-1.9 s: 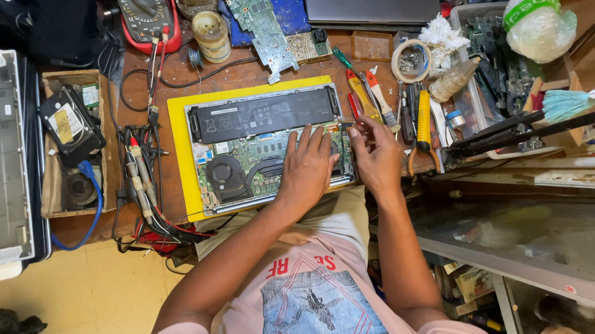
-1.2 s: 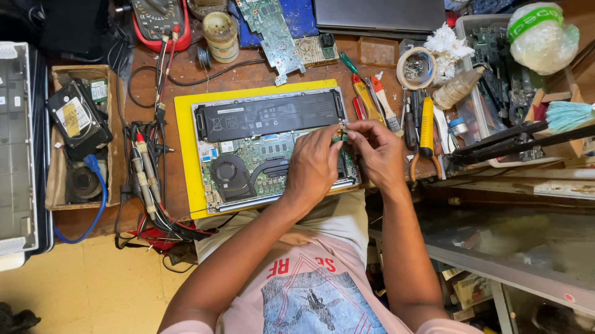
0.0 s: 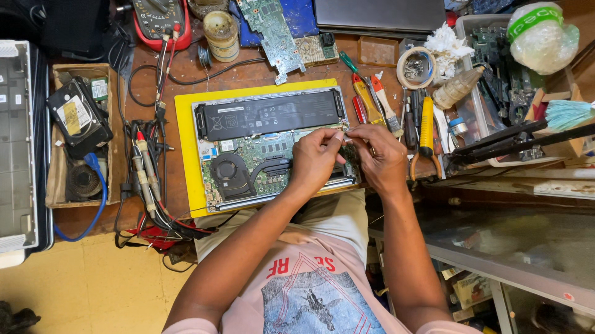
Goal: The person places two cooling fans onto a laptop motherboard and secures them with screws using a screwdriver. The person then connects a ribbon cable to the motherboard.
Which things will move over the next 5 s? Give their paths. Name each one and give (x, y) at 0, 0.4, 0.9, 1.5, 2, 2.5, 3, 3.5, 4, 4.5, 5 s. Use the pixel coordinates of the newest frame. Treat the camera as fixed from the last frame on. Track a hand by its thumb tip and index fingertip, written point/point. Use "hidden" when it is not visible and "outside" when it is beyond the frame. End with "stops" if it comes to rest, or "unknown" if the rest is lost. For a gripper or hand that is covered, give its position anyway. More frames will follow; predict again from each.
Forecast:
thin black ribbon cable: (347, 139) (337, 137) (333, 137) (332, 136) (330, 136) (333, 136) (338, 137) stops
left hand: (337, 136)/(343, 137) (328, 147)/(332, 140) (331, 154)/(331, 148) (332, 156)/(330, 147) (331, 156)/(330, 149) (326, 134)/(326, 129) (335, 127)/(332, 116) (331, 128)/(332, 130) (329, 127)/(333, 129) (331, 129)/(333, 129) (327, 131)/(333, 128)
right hand: (348, 135)/(346, 135) (346, 130)/(344, 130) (338, 128)/(337, 130) (336, 129)/(336, 129) (336, 128)/(338, 121) (338, 132)/(343, 123) (343, 132)/(344, 126) stops

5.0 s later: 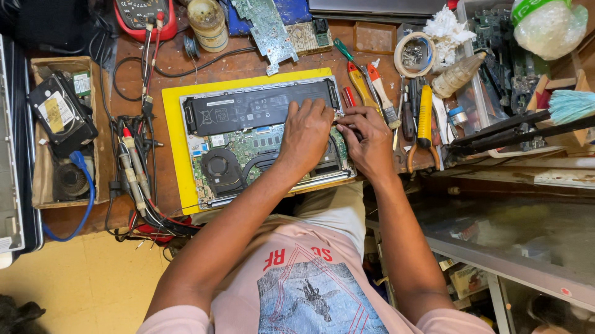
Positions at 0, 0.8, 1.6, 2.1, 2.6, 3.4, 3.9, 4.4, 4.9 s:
left hand: (322, 123)/(328, 120) (322, 123)/(327, 118) (325, 116)/(327, 121) (323, 136)/(325, 118) (325, 148)/(328, 127) stops

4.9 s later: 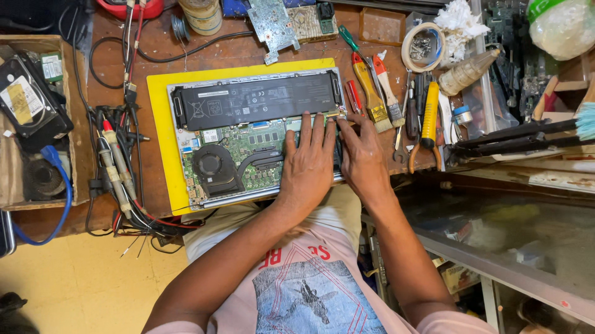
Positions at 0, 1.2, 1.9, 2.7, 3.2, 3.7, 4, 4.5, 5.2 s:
right hand: (345, 133)/(338, 119) (340, 135)/(331, 118) (330, 115)/(330, 115) (345, 116)/(345, 114) (342, 117)/(341, 116) (339, 118)/(343, 118) (345, 126)/(340, 117) (346, 129)/(337, 117) (342, 134)/(329, 117)

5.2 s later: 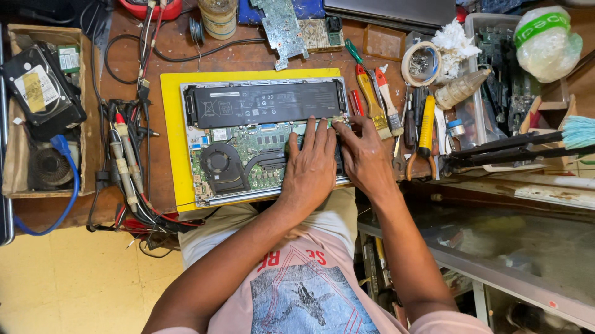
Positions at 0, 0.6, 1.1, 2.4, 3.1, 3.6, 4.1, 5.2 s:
thin black ribbon cable: (337, 132) (339, 132) (339, 142) (343, 164) (342, 164) (343, 163) (343, 164) (341, 156)
left hand: (329, 156)/(332, 130) (337, 151)/(336, 125) (329, 151)/(337, 131) (347, 151)/(343, 149) (348, 154)/(342, 154) (348, 153)/(342, 155) (347, 156)/(343, 156) (345, 144)/(343, 146)
right hand: (346, 140)/(334, 123) (344, 135)/(338, 120) (363, 154)/(357, 140) (350, 171)/(352, 165) (350, 172)/(350, 165) (350, 174)/(350, 165) (349, 173)/(350, 164) (347, 170)/(346, 157)

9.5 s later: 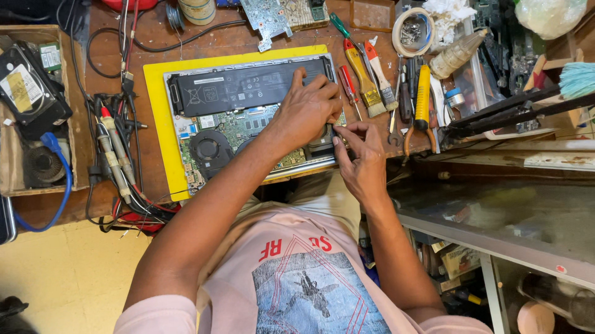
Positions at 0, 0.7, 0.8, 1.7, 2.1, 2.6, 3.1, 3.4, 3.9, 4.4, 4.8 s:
left hand: (335, 119)/(328, 120) (334, 119)/(332, 120) (333, 119)/(331, 119) (310, 116)/(313, 106) (323, 112)/(324, 110) (327, 110)/(328, 107) (323, 113)/(325, 114) (322, 111)/(325, 112) (320, 104)/(327, 103) (321, 105)/(329, 109) (323, 107)/(330, 109)
right hand: (336, 138)/(335, 126) (336, 136)/(336, 126) (337, 139)/(339, 125) (325, 136)/(329, 119) (322, 135)/(328, 119) (320, 136)/(328, 117) (324, 136)/(331, 120) (327, 137)/(333, 119) (329, 133)/(332, 118) stops

